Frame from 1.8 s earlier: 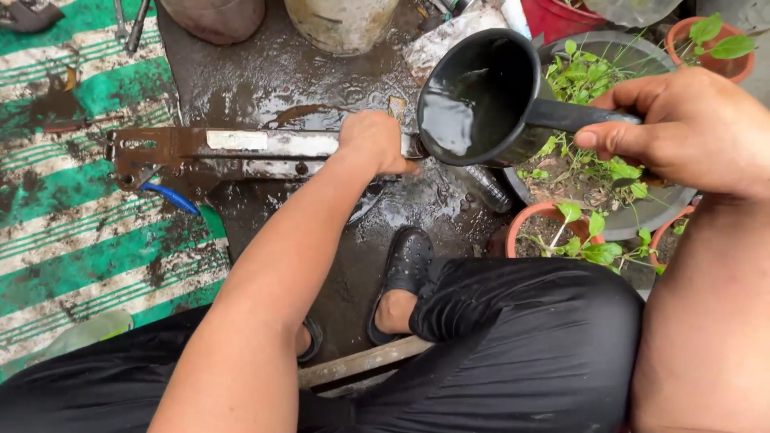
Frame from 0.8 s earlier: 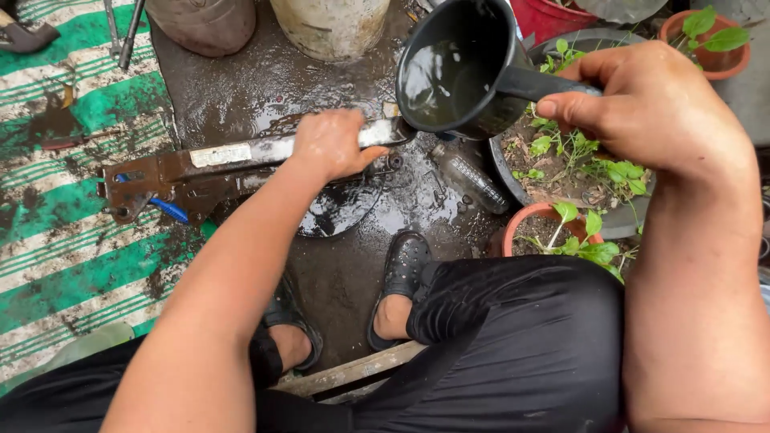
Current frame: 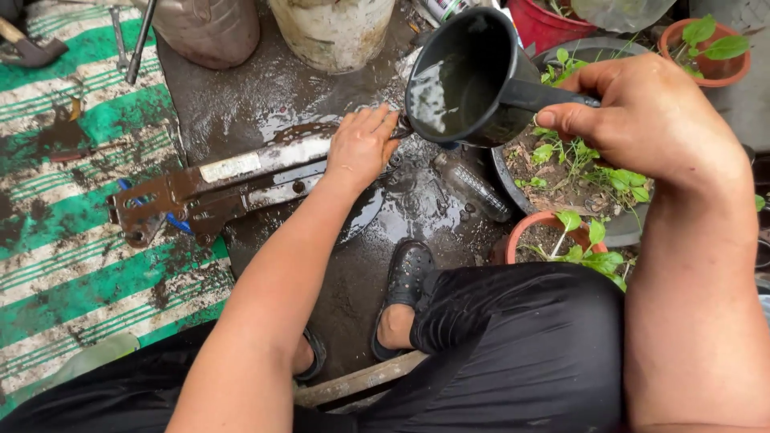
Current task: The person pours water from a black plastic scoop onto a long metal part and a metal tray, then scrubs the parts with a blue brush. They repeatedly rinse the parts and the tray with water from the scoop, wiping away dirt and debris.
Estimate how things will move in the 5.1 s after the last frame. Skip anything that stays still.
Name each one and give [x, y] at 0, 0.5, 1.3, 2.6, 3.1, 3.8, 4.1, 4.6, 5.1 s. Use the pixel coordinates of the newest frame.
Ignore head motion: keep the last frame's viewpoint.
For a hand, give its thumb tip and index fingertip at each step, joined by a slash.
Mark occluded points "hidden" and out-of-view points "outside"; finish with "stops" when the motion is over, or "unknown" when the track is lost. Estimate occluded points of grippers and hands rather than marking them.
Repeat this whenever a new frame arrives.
black plastic water scoop: [475, 79] [458, 72] [433, 66] [499, 75] [465, 83] [349, 106] [246, 127] [173, 90] [304, 63]
rusty metal swingarm frame: [265, 177] [261, 181] [256, 165] [268, 154] [262, 171] [256, 171] [248, 189] [255, 166] [255, 166]
left hand: [396, 139]/[395, 108] [359, 125]/[355, 123] [389, 131]/[361, 111] [405, 115]/[412, 117] [373, 144]/[358, 124] [301, 160]/[287, 131] [250, 167]/[233, 152] [227, 170]/[215, 143] [209, 182]/[205, 140]
right hand: [541, 113]/[567, 123] [528, 113]/[553, 118] [512, 99]/[532, 106] [558, 121]/[584, 120] [534, 127]/[557, 129] [406, 150]/[428, 132] [307, 164]/[332, 142] [271, 117]/[298, 119] [354, 135]/[374, 126]

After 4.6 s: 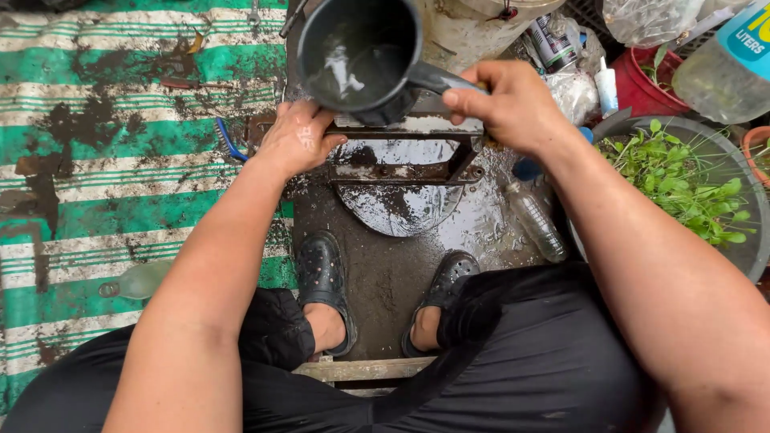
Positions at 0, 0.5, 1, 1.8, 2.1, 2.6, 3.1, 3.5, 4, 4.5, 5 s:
black plastic water scoop: [367, 58] [446, 68] [438, 68] [436, 71] [438, 70] [437, 73] [445, 74] [449, 75] [454, 76] [450, 82] [399, 68]
left hand: [342, 142]/[339, 115] [325, 147]/[332, 110] [246, 197]/[245, 200] [469, 200]/[448, 170] [422, 212]/[415, 173] [335, 205]/[307, 179] [344, 195]/[306, 176] [290, 167]/[291, 171] [288, 132]/[294, 140] [231, 110]/[265, 124] [276, 106]/[265, 124]
right hand: [440, 104]/[457, 113] [469, 143]/[486, 141] [465, 146]/[478, 145] [468, 146]/[483, 146] [468, 147]/[483, 147] [472, 144]/[486, 147] [474, 146]/[490, 149] [476, 153]/[491, 155] [476, 160]/[493, 161] [476, 161]/[492, 164] [433, 146]/[455, 144]

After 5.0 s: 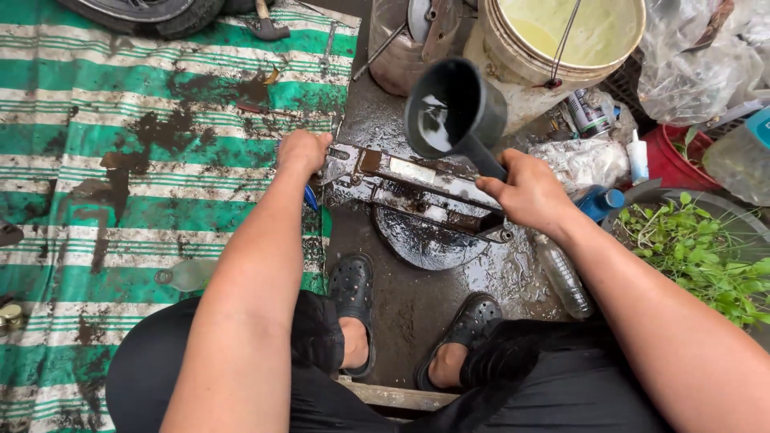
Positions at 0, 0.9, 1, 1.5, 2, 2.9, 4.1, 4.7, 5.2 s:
black plastic water scoop: [455, 112] [528, 164] [534, 171] [622, 192] [649, 189] [690, 52] [728, 68] [619, 208] [551, 197]
rusty metal swingarm frame: [415, 190] [437, 187] [437, 187] [437, 187] [437, 187] [439, 176] [429, 177] [425, 204] [415, 204]
small dirty yellow sponge: hidden hidden hidden hidden hidden hidden outside [753, 341] [671, 297]
left hand: [333, 133]/[319, 147] [438, 182]/[420, 156] [453, 194]/[438, 163] [524, 211]/[506, 190] [560, 227]/[532, 209] [496, 202]/[459, 182] [459, 174]/[482, 167] [440, 176]/[456, 170] [473, 197]/[478, 170]
right hand: [477, 181]/[496, 182] [572, 232]/[597, 228] [581, 237]/[605, 232] [672, 268]/[709, 271] [692, 280]/[732, 282] [677, 104]/[720, 105] outside [730, 290]/[707, 273] [610, 243]/[599, 245]

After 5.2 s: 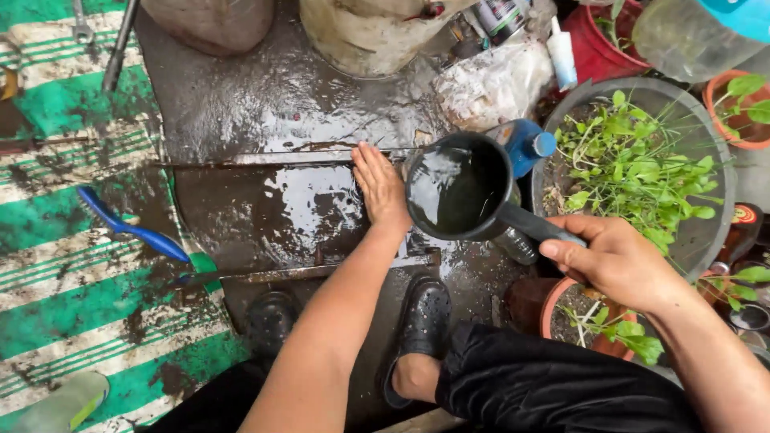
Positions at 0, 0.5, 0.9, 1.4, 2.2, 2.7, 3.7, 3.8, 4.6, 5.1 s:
black plastic water scoop: [464, 189] [400, 184] [348, 182] [466, 169] [465, 184] [452, 194] [505, 271] [507, 272] [512, 258] [505, 259]
small dirty yellow sponge: [626, 326] [541, 296] [478, 274] hidden hidden hidden hidden hidden hidden hidden
left hand: [378, 180]/[372, 147] [354, 185]/[334, 144] [271, 197]/[269, 152] [410, 210]/[406, 175] [421, 193]/[416, 146] [395, 205]/[367, 174] [438, 279]/[439, 272] [426, 280]/[433, 274] [458, 265]/[438, 262] [426, 271]/[444, 261]
right hand: [544, 245]/[532, 239] [474, 244]/[470, 235] [439, 240]/[433, 228] [537, 231]/[538, 235] [531, 240]/[528, 236] [513, 251]/[515, 250] [568, 326]/[567, 304] [566, 322]/[566, 306] [575, 311]/[576, 300] [559, 311]/[567, 298]

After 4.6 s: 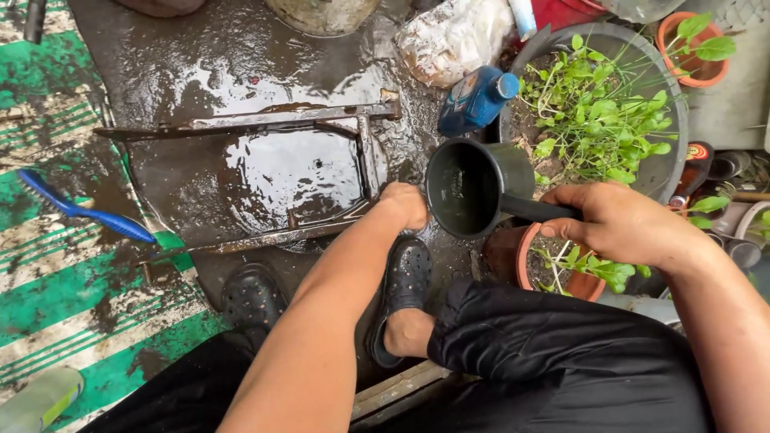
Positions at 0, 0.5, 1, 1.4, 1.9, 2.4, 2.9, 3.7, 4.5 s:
black plastic water scoop: [479, 188] [472, 188] [332, 227] [351, 217] [263, 229] outside hidden hidden [277, 280]
rusty metal swingarm frame: [271, 180] [271, 180] [271, 180] [271, 180] [271, 180] [271, 180] [271, 180] [271, 180] [286, 173]
left hand: [430, 214]/[411, 215] [399, 225]/[417, 214] [312, 248]/[284, 216] [328, 243]/[283, 218] [300, 257]/[256, 228] [321, 259]/[282, 229] [305, 261]/[276, 225] [345, 263]/[315, 227] [197, 216]/[222, 214]
right hand: [541, 229]/[542, 221] [526, 230]/[532, 220] [394, 258]/[409, 249] [384, 246]/[405, 236] [329, 273]/[347, 259] outside outside unknown

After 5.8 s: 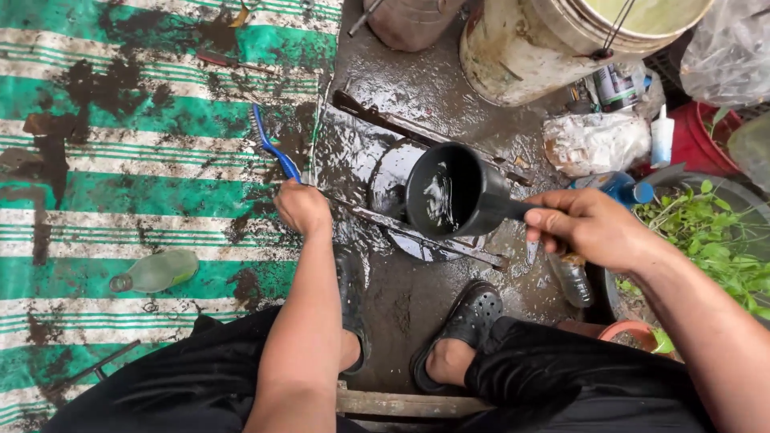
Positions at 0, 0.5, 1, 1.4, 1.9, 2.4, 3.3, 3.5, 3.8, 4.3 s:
black plastic water scoop: [455, 192] [480, 132] [471, 111] [488, 124] [553, 151] [548, 160] outside outside outside outside
small dirty yellow sponge: [568, 256] [562, 216] [557, 180] hidden hidden hidden hidden hidden [640, 156] [419, 218]
left hand: [293, 181]/[303, 181] [388, 116]/[372, 126] [374, 99]/[335, 116] [354, 96]/[320, 95] [488, 168]/[471, 148] [479, 167]/[479, 161] [521, 147]/[531, 153] [504, 115]/[498, 133] [507, 69]/[448, 113] [404, 160]/[389, 138]
right hand: [528, 219]/[522, 231] [521, 164]/[522, 160] [540, 145]/[526, 143] [553, 159]/[543, 162] [598, 181]/[592, 182] [614, 195]/[601, 191] [751, 146]/[769, 131] [750, 53]/outside [667, 159]/[649, 106] [517, 195]/[504, 178]

